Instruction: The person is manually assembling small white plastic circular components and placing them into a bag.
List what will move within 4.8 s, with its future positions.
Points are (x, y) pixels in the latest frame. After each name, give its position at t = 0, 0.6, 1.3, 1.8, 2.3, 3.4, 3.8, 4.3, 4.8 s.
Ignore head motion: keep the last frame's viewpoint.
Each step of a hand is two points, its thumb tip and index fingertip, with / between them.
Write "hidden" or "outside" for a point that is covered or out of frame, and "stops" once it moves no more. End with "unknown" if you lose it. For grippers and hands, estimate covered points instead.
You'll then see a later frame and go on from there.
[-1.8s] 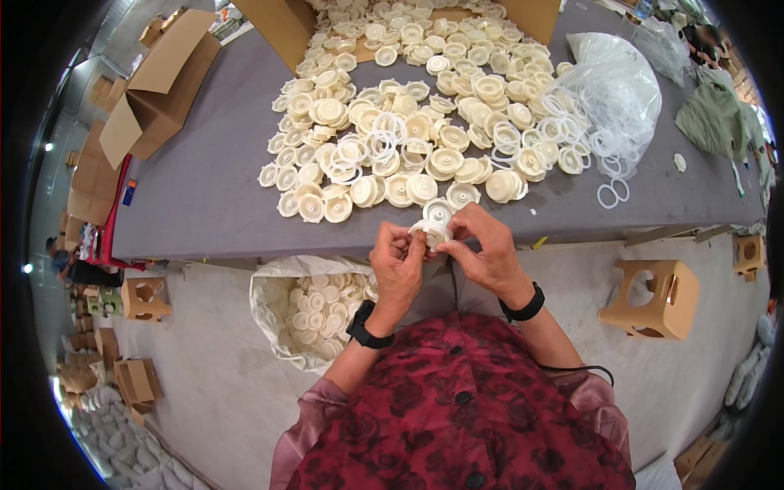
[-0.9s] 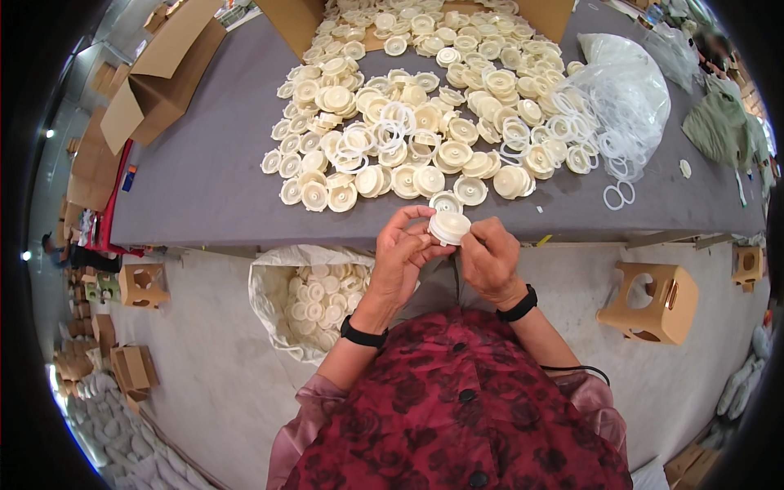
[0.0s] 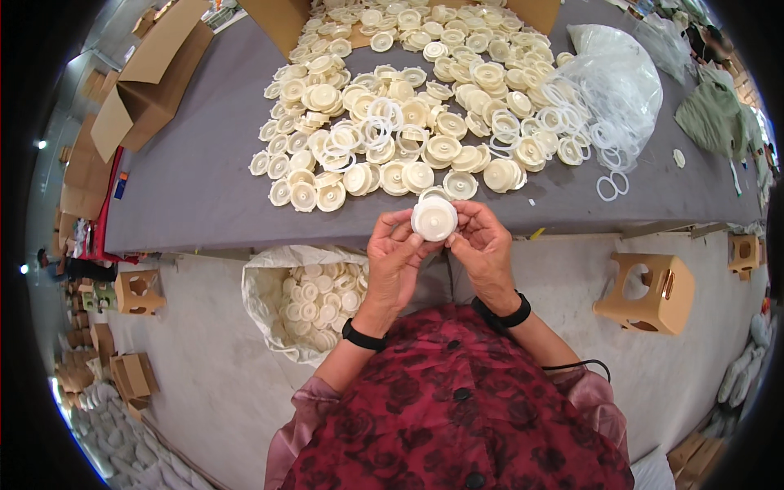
cream round plastic cap: (434, 219) (434, 263) (426, 272) (435, 264) (430, 272) (433, 272) (448, 252) (432, 271) hidden
translucent white sealing ring: (434, 219) (434, 258) (426, 268) (434, 260) (430, 268) (432, 268) (448, 250) (431, 268) hidden
left hand: (423, 238)/(409, 210) (414, 269)/(417, 252) (430, 269)/(429, 256) (414, 269)/(417, 259) (432, 269)/(430, 269) (425, 268)/(427, 263) (425, 255)/(427, 244) (421, 270)/(422, 266) (322, 295)/(315, 275)
right hand: (447, 235)/(449, 206) (457, 254)/(452, 244) (444, 262)/(436, 253) (456, 258)/(448, 251) (448, 263)/(437, 250) (448, 264)/(442, 252) (465, 243)/(458, 237) (445, 261)/(443, 255) (490, 176)/(494, 162)

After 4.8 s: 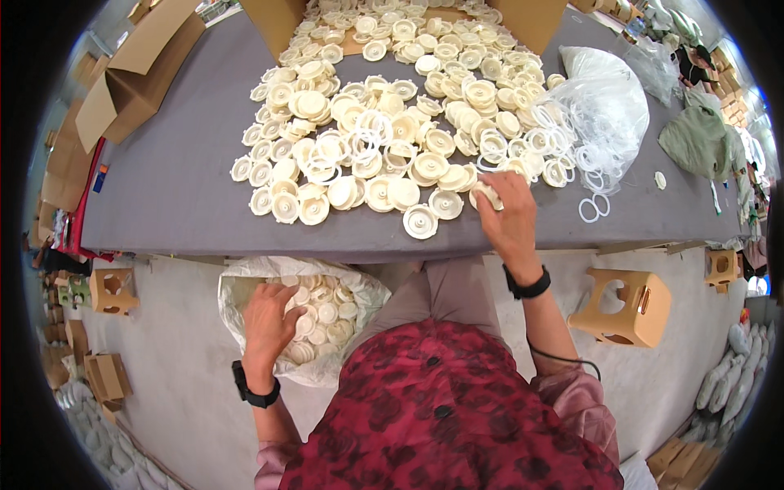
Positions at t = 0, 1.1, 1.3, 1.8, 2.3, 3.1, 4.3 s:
cream round plastic cap: (453, 178) hidden hidden (457, 148) (459, 212) (449, 241) (443, 259)
translucent white sealing ring: hidden (501, 171) (501, 174) (500, 176) (468, 209) (446, 241) (442, 257)
left hand: (302, 308)/(295, 288) (456, 182)/(452, 169) (451, 181)/(453, 169) (459, 159)/(447, 132) (457, 214)/(455, 197) (435, 253)/(437, 216) (427, 252)/(430, 241)
right hand: (478, 196)/(482, 182) (519, 168)/(511, 171) (519, 172)/(512, 175) (519, 175)/(511, 177) (492, 196)/(494, 192) (457, 275)/(451, 257) (459, 250)/(456, 245)

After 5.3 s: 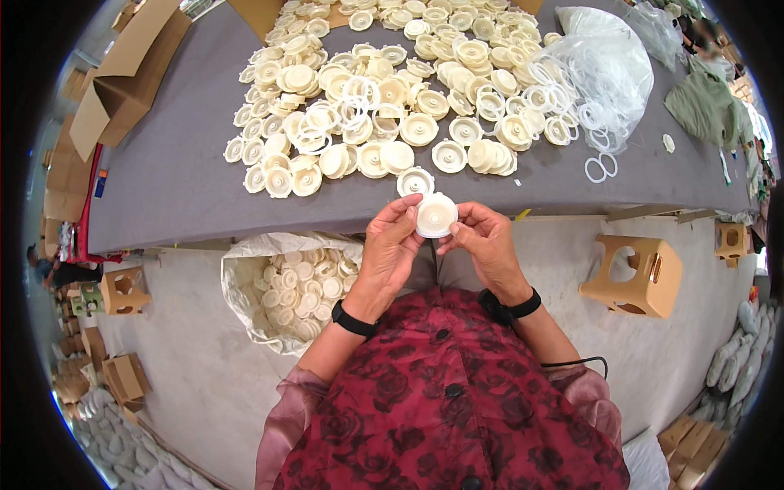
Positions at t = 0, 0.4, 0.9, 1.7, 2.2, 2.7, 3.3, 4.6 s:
cream round plastic cap: (436, 216) (442, 206) (440, 229) (434, 249) (440, 244) (434, 250) (433, 247) (382, 281)
translucent white sealing ring: (436, 214) (441, 207) (440, 229) (436, 244) (440, 240) (435, 245) (432, 242) hidden
left hand: (412, 211)/(416, 195) (437, 229)/(424, 186) (420, 232)/(426, 203) (436, 242)/(433, 219) (419, 246)/(426, 232) (433, 252)/(435, 244) (416, 246)/(422, 240) (381, 283)/(375, 280)
right hand: (451, 225)/(444, 215) (460, 221)/(448, 201) (462, 224)/(455, 199) (447, 242)/(439, 229) (462, 233)/(453, 222) (451, 240)/(442, 228) (455, 241)/(446, 226) (416, 251)/(422, 235)

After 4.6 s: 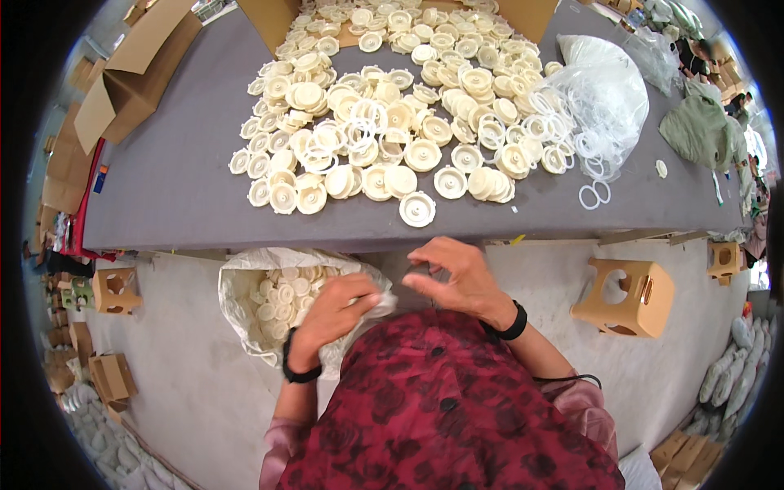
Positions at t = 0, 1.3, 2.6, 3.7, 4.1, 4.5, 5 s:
cream round plastic cap: (401, 181) hidden (415, 232) (411, 238) (415, 239) (414, 241) (419, 234)
translucent white sealing ring: hidden (451, 165) (416, 230) (440, 224) (418, 238) (414, 239) (419, 233)
left hand: (381, 303)/(374, 300) (396, 190)/(399, 171) (405, 234)/(405, 211) (398, 233)/(400, 218) (403, 234)/(404, 219) (398, 237)/(399, 221) (409, 243)/(402, 216)
right hand: (416, 273)/(422, 258) (465, 165)/(464, 166) (438, 225)/(437, 220) (450, 234)/(453, 228) (435, 229)/(434, 225) (436, 228)/(434, 224) (442, 232)/(432, 223)

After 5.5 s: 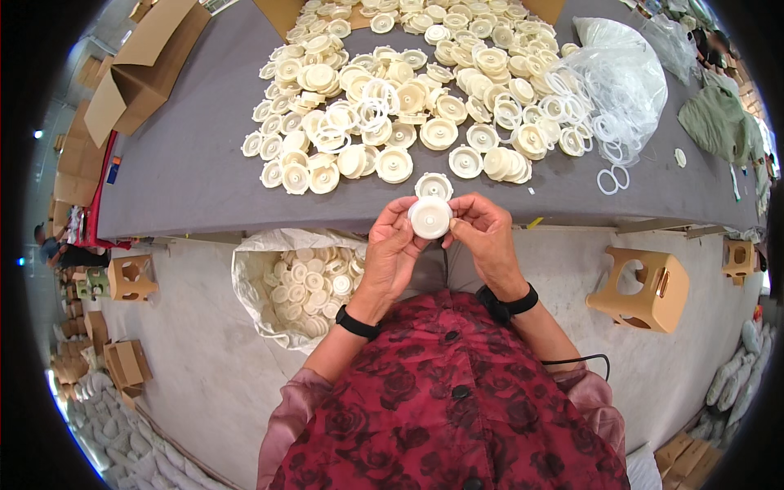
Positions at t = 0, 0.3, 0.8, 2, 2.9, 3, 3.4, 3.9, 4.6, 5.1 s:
cream round plastic cap: (430, 218) (428, 235) (438, 241) (442, 225) (433, 249) (439, 234) (439, 242) (432, 259) (441, 248) (445, 242)
translucent white sealing ring: (430, 217) (428, 232) (437, 237) (442, 222) (433, 244) (439, 231) (439, 238) (432, 254) (440, 243) (445, 238)
left hand: (411, 221)/(413, 194) (411, 228)/(417, 204) (428, 226)/(427, 197) (434, 239)/(432, 213) (424, 241)/(425, 211) (430, 235)/(428, 202) (428, 253)/(432, 240) (429, 255)/(433, 250) (423, 248)/(426, 233) (430, 246)/(434, 218)
right hand: (450, 221)/(445, 210) (455, 229)/(446, 208) (458, 235)/(449, 229) (466, 218)/(458, 204) (450, 242)/(441, 236) (456, 230)/(445, 224) (462, 226)/(455, 211) (447, 245)/(439, 234) (458, 236)/(449, 222) (458, 224)/(448, 214)

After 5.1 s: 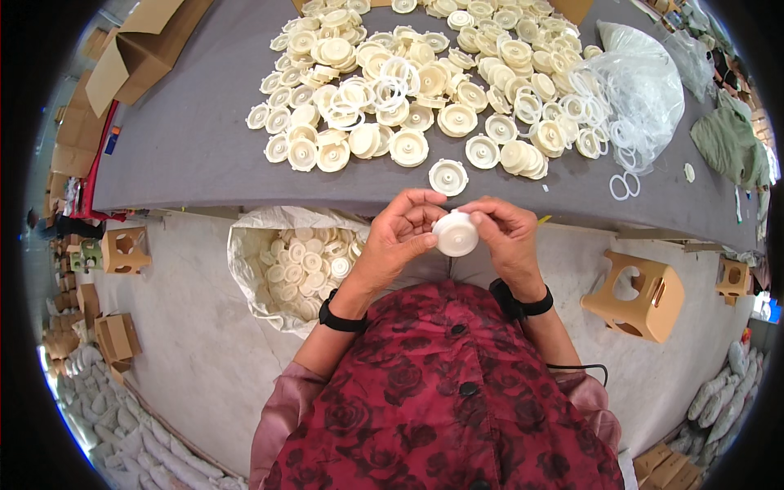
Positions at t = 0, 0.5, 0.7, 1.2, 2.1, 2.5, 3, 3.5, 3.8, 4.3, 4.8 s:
cream round plastic cap: (456, 234) (340, 261) (340, 268) hidden hidden hidden hidden hidden hidden hidden hidden
translucent white sealing ring: (456, 230) (340, 261) (340, 268) hidden hidden hidden hidden hidden hidden hidden hidden
cream round plastic cap: (516, 157) (516, 157) (516, 157) (516, 157) (501, 182) (489, 192) (479, 191) stops
translucent white sealing ring: hidden hidden hidden (555, 111) (501, 183) (488, 191) (478, 190) stops
left hand: (442, 238)/(447, 208) (328, 258)/(332, 248) (315, 262)/(315, 245) (496, 181)/(506, 146) (492, 174)/(495, 168) (467, 181)/(480, 179) (458, 183)/(467, 179) (453, 185)/(461, 180) (457, 184)/(468, 179) (474, 209)/(469, 183) (464, 204)/(462, 181)
right hand: (472, 217)/(462, 206) (499, 197)/(497, 187) (538, 133)/(541, 127) (564, 119)/(564, 118) (523, 186)/(518, 181) (508, 189)/(507, 182) (493, 198)/(493, 182) (487, 205)/(489, 186) (496, 197)/(497, 181) (497, 197)/(495, 180) (483, 210)/(494, 182)

